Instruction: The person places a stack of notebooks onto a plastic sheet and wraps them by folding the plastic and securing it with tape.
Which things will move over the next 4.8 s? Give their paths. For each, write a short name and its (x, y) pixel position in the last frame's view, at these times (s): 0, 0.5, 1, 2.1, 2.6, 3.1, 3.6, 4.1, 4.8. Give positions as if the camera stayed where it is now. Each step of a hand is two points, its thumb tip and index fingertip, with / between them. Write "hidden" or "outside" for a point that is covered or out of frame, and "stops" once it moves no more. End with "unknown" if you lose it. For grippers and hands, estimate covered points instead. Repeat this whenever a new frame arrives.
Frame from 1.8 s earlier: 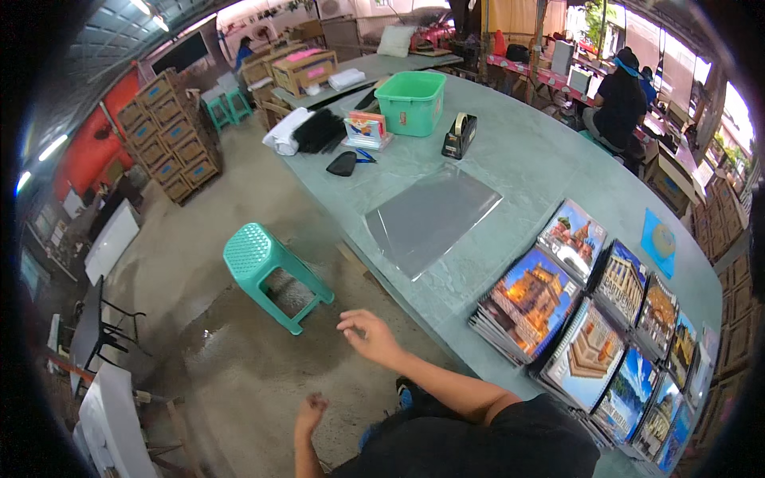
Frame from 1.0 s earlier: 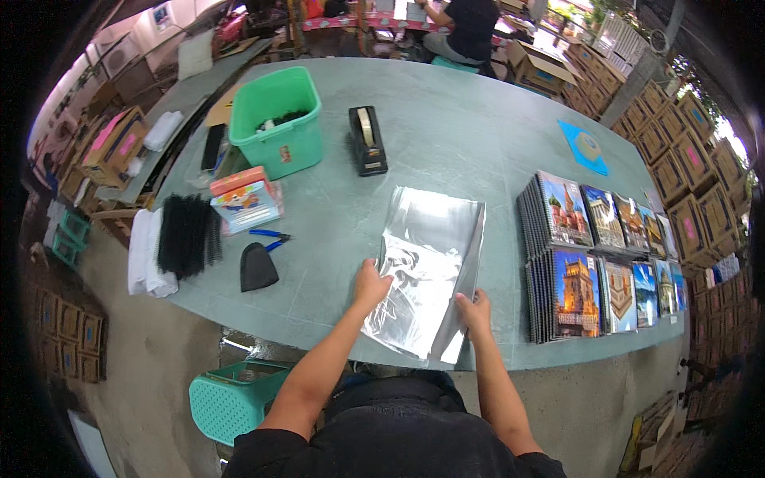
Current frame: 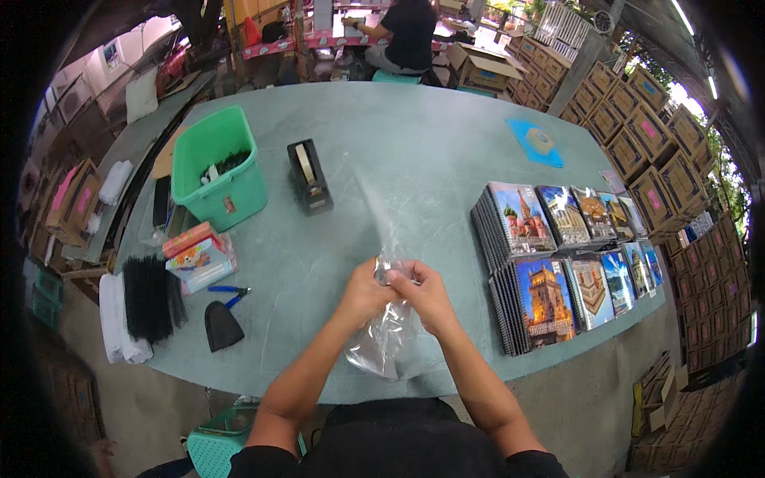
pile of clear plastic sheets: (385, 281) (394, 301) (390, 297) (377, 302) stops
left hand: (407, 288)/(400, 275) (434, 313)/(414, 316) (402, 284)/(399, 291) (279, 317)/(274, 314) (269, 322)/(267, 319) (267, 312)/(259, 301) (321, 203)/(312, 193) (321, 197)/(308, 188) (311, 176)/(314, 183)
right hand: (393, 272)/(391, 272) (426, 316)/(421, 317) (414, 292)/(408, 289) (342, 339)/(347, 324) (515, 301)/(518, 290) (359, 322)/(362, 291) (358, 327)/(371, 292) stops

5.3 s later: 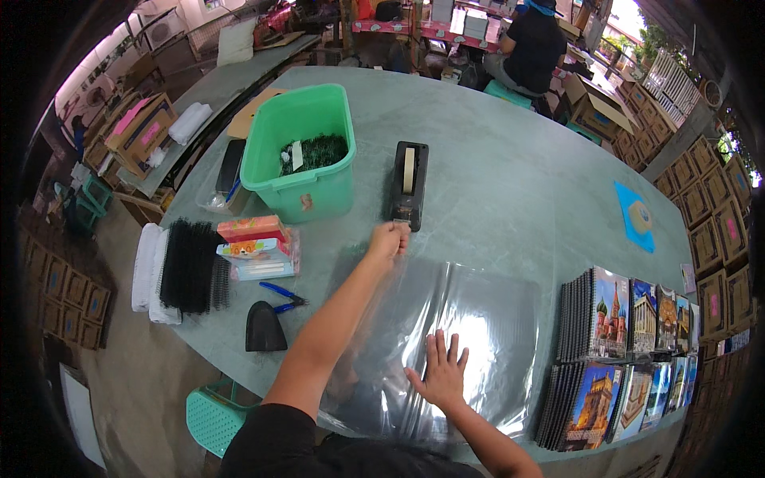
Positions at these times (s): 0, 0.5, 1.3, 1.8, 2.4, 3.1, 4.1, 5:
stack of spiral notebooks with gray collage backs: hidden hidden hidden hidden hidden (646, 405) (648, 387) (666, 382)
left hand: (405, 224)/(407, 234) (282, 391)/(286, 403) outside/(345, 464) (367, 379)/(354, 348) (494, 363)/(497, 337) (627, 420)/(634, 406) (626, 445)/(635, 433) (669, 331)/(676, 322)
right hand: (409, 371)/(435, 338) (415, 364)/(440, 330) (437, 393)/(457, 356) (465, 430)/(487, 405) (460, 456)/(479, 437) (649, 410)/(643, 398) (661, 382)/(660, 371) (677, 383)/(673, 375)

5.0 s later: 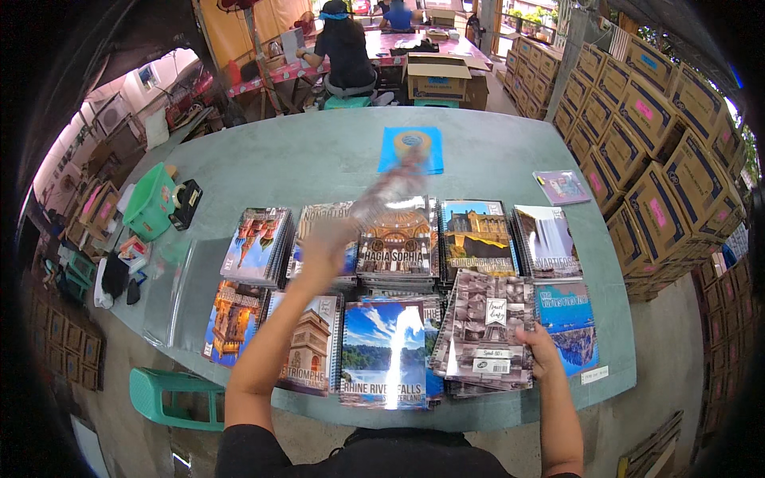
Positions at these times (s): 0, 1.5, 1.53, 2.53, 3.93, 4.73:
stack of spiral notebooks with gray collage backs: (488, 331) (552, 340) (552, 343) (548, 336) (563, 387) (350, 422)
left hand: (342, 240)/(353, 225) (526, 341)/(544, 334) (518, 341)/(534, 329) (460, 305)/(435, 269) (567, 313)/(587, 302) (263, 427)/(267, 397)
right hand: (516, 330)/(515, 317) (594, 335)/(577, 325) (590, 338)/(576, 326) (580, 349)/(580, 330) (592, 409)/(586, 394) (373, 447)/(362, 412)

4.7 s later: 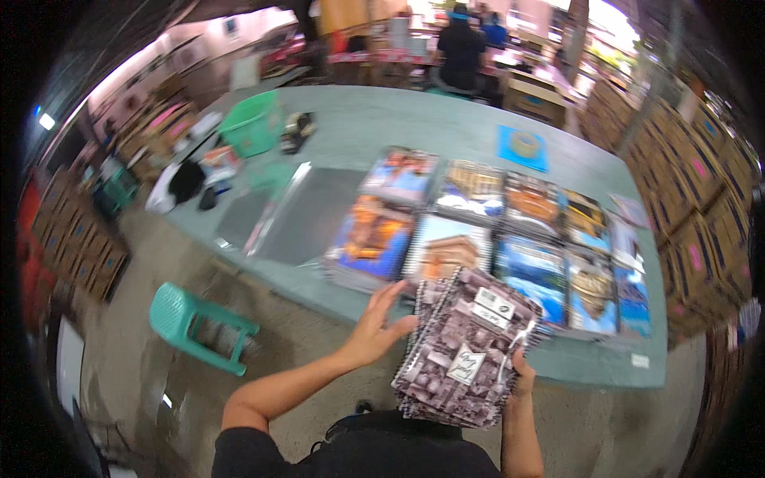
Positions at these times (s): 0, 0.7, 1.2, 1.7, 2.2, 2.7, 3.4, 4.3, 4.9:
clear plastic wrapping sheet: hidden hidden hidden hidden hidden hidden (290, 220) (274, 206) (280, 206)
stack of spiral notebooks with gray collage backs: (466, 349) (251, 207) (252, 186) (281, 206) stops
left hand: (416, 325)/(419, 298) (230, 224)/(226, 201) (236, 196)/(244, 180) (264, 225)/(271, 205) (257, 228)/(270, 218) (255, 224)/(265, 228) (323, 268)/(322, 266) (283, 199)/(282, 186) (312, 165)/(316, 153)
right hand: (521, 349)/(498, 327) (256, 214)/(278, 197) (250, 194)/(283, 174) (272, 223)/(299, 205) (277, 235)/(292, 227) (277, 231)/(300, 250) (338, 249)/(346, 248) (271, 207)/(278, 210) (264, 217)/(272, 217)

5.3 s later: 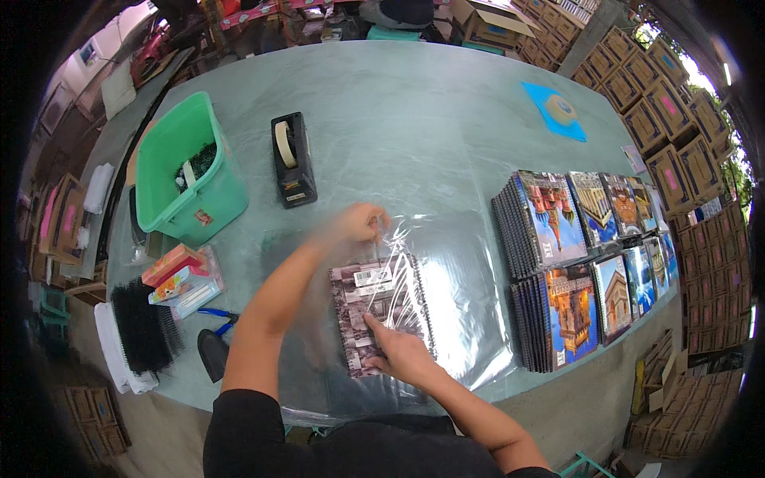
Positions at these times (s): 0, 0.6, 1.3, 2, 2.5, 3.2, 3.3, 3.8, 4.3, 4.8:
clear plastic wrapping sheet: (380, 311) (371, 313) (380, 318) (384, 314) (383, 312) (381, 313) (383, 314) (391, 315) (409, 321) (404, 311)
stack of spiral notebooks with gray collage backs: (381, 313) (381, 313) (381, 313) (381, 313) (381, 313) (381, 313) (381, 313) (391, 315) (410, 326) (406, 315)
left hand: (387, 233)/(387, 226) (302, 264)/(297, 254) (370, 315)/(362, 315) (338, 259)/(353, 239) (289, 163)/(289, 181) (384, 289)/(369, 280) (399, 299)/(384, 287) (377, 307)/(338, 281) (378, 370)/(362, 296) (396, 427)/(330, 383)
right hand: (369, 363)/(371, 314) (366, 358)/(367, 313) (393, 349)/(373, 288) (395, 346)/(390, 322) (397, 333)/(384, 281) (394, 331)/(390, 263) (394, 330)/(390, 262) (409, 303)/(437, 268) (448, 360)/(451, 276) (437, 290)/(444, 258)

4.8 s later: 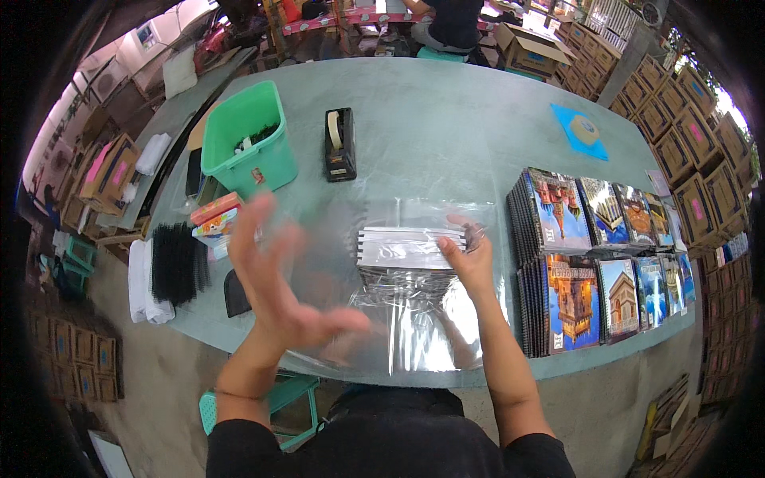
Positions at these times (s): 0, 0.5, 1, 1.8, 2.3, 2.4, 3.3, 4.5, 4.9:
clear plastic wrapping sheet: (409, 261) (410, 264) (422, 272) (417, 281) (405, 269) (402, 267) (409, 257) (396, 271) (395, 267)
stack of spiral notebooks with gray collage backs: (409, 261) (410, 264) (422, 272) (417, 279) (405, 267) (403, 268) (408, 261) (396, 270) (394, 266)
left hand: (370, 300)/(328, 227) (409, 330)/(430, 275) (394, 289)/(402, 271) (420, 270)/(414, 266) (387, 219)/(389, 202) (390, 225)/(391, 205) (403, 253)/(401, 235) (330, 151)/(324, 166) (339, 146)/(338, 157)
right hand: (439, 244)/(449, 221) (442, 298)/(473, 259) (445, 294)/(462, 268) (426, 308)/(418, 301) (439, 291)/(424, 278) (440, 288)/(425, 277) (423, 260)/(432, 215) (429, 296)/(398, 275) (429, 294)/(398, 272)

